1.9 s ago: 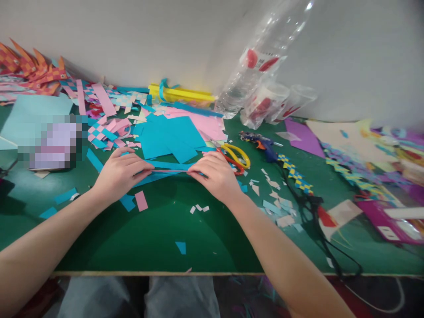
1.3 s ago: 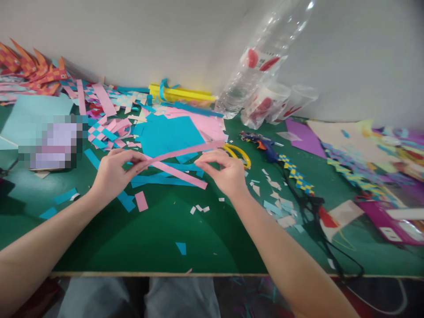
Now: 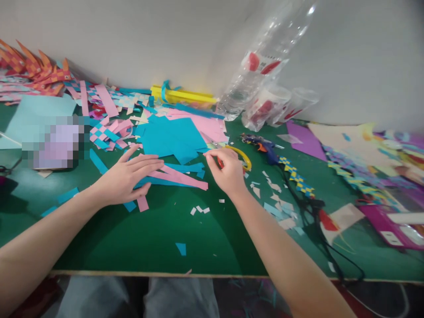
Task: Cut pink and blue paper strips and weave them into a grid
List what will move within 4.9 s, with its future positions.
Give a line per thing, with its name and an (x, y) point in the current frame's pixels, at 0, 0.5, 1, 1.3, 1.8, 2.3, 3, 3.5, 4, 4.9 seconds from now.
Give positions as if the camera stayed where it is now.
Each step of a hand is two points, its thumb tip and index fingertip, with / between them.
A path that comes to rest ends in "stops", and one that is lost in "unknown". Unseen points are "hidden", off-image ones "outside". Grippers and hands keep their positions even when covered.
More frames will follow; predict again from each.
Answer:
narrow folded pink paper strip: (176, 177) (179, 185) stops
wide pink paper strip: hidden hidden hidden hidden hidden (204, 124) (221, 111) (203, 91) (144, 152) (148, 166)
folded blue paper strip: (162, 181) (165, 189) stops
left hand: (151, 182)/(167, 169) (158, 192)/(166, 182) (154, 175)/(156, 163) (154, 175)/(155, 164) (155, 176)/(155, 165) (153, 175)/(155, 164) (153, 175)/(156, 165) (153, 175)/(157, 165) (160, 176)/(160, 158) (160, 184)/(163, 156)
right hand: (208, 156)/(203, 158) (195, 166)/(190, 153) (226, 161)/(228, 151) (230, 157)/(233, 146) (235, 156)/(241, 150) (209, 140)/(211, 131) (238, 115)/(231, 117) (231, 120)/(233, 125) (181, 163)/(180, 166) (172, 178)/(172, 178)

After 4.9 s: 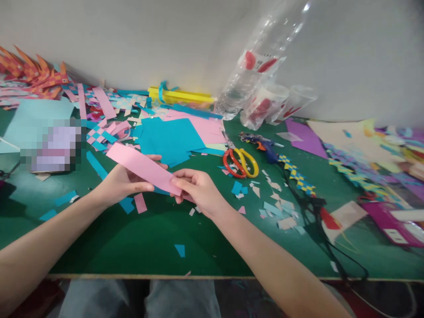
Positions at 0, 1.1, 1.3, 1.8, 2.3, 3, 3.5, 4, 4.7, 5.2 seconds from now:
wide pink paper strip: (144, 168) (132, 162) (138, 156) (136, 152) (111, 145) (165, 139) (204, 149) (209, 145) (209, 151) (219, 147)
left hand: (157, 185)/(160, 157) (144, 158)/(151, 152) (152, 167)/(153, 147) (156, 179)/(154, 173) (158, 183)/(161, 164) (164, 180)/(173, 166) (165, 173)/(168, 179) (174, 178)/(173, 186) (173, 181)/(170, 191) (177, 189)/(176, 182)
right hand: (169, 179)/(169, 179) (173, 183)/(169, 183) (175, 176)/(176, 177) (167, 183)/(168, 182) (162, 191)/(170, 185) (153, 202)/(156, 197) (170, 178)/(171, 178) (174, 178)/(175, 177) (179, 170)/(179, 173) (176, 176)/(173, 177)

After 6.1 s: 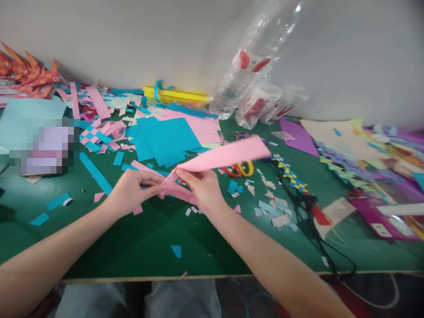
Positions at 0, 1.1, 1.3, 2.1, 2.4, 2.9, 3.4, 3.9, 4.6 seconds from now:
wide pink paper strip: (212, 159) (184, 165) (185, 168) (175, 190) (168, 200) (193, 231) (189, 224) (167, 176) (172, 183)
left hand: (170, 187)/(170, 189) (173, 191)/(167, 203) (174, 193)/(166, 205) (176, 193)/(169, 205) (175, 194)/(173, 202) (171, 184)/(171, 186) (165, 181)/(163, 182) (153, 165)/(152, 165) (165, 182)/(167, 185)
right hand: (177, 169)/(178, 167) (176, 170)/(176, 171) (179, 168)/(180, 172) (178, 169)/(179, 169) (179, 168)/(177, 167) (170, 179)/(173, 180) (161, 195)/(161, 195) (174, 180)/(168, 182) (174, 180)/(167, 186)

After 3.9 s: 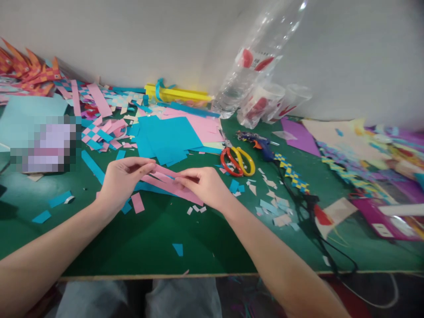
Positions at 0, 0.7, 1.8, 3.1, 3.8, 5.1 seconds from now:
wide pink paper strip: (169, 174) (175, 181) (174, 181) (170, 153) (254, 201) (152, 166)
left hand: (155, 163)/(155, 163) (168, 181)/(170, 184) (169, 184)/(168, 186) (139, 153)/(138, 154) (173, 189)/(174, 191) (105, 136)/(129, 148)
right hand: (177, 178)/(170, 181) (177, 178)/(170, 184) (179, 178)/(171, 185) (203, 153)/(203, 153) (165, 190)/(176, 202) (188, 160)/(194, 179)

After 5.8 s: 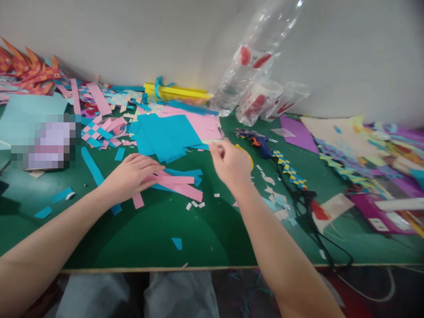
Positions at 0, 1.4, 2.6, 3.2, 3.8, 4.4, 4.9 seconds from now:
wide pink paper strip: (166, 179) (131, 125) (148, 183) (129, 172) stops
red and yellow scissors: (238, 152) (192, 188) (216, 153) (212, 172) (207, 174) (205, 174) (216, 164)
left hand: (159, 180)/(166, 172) (120, 137)/(124, 131) (162, 183)/(164, 180) (160, 177)/(173, 172) (162, 182)/(174, 170) (163, 186)/(175, 172) (167, 186)/(174, 170)
right hand: (209, 142)/(210, 153) (201, 197)/(191, 187) (209, 166)/(218, 148) (215, 183)/(209, 167) (213, 183)/(203, 170) (209, 184)/(200, 172) (220, 175)/(215, 157)

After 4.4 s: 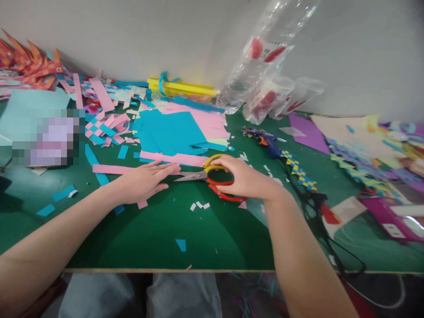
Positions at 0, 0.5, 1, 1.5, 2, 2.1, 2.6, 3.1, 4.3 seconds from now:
wide pink paper strip: (131, 170) (130, 172) (150, 176) (151, 173) (153, 176) (153, 176) (153, 178) (153, 177) (151, 175)
red and yellow scissors: (212, 175) (224, 164) (223, 162) (215, 173) (209, 173) (209, 173) (208, 173) (204, 174) (212, 167)
left hand: (167, 185)/(180, 171) (170, 185)/(178, 169) (161, 173)/(164, 167) (159, 169)/(163, 164) (167, 171)/(171, 163) (167, 172)/(172, 167) (159, 168)/(180, 171) (161, 169)/(178, 173) (154, 160)/(170, 156)
right hand: (214, 185)/(205, 171) (227, 175)/(221, 156) (222, 173)/(222, 154) (219, 184)/(212, 168) (212, 183)/(204, 168) (212, 183)/(205, 168) (212, 182)/(202, 168) (208, 183)/(199, 169) (214, 176)/(209, 163)

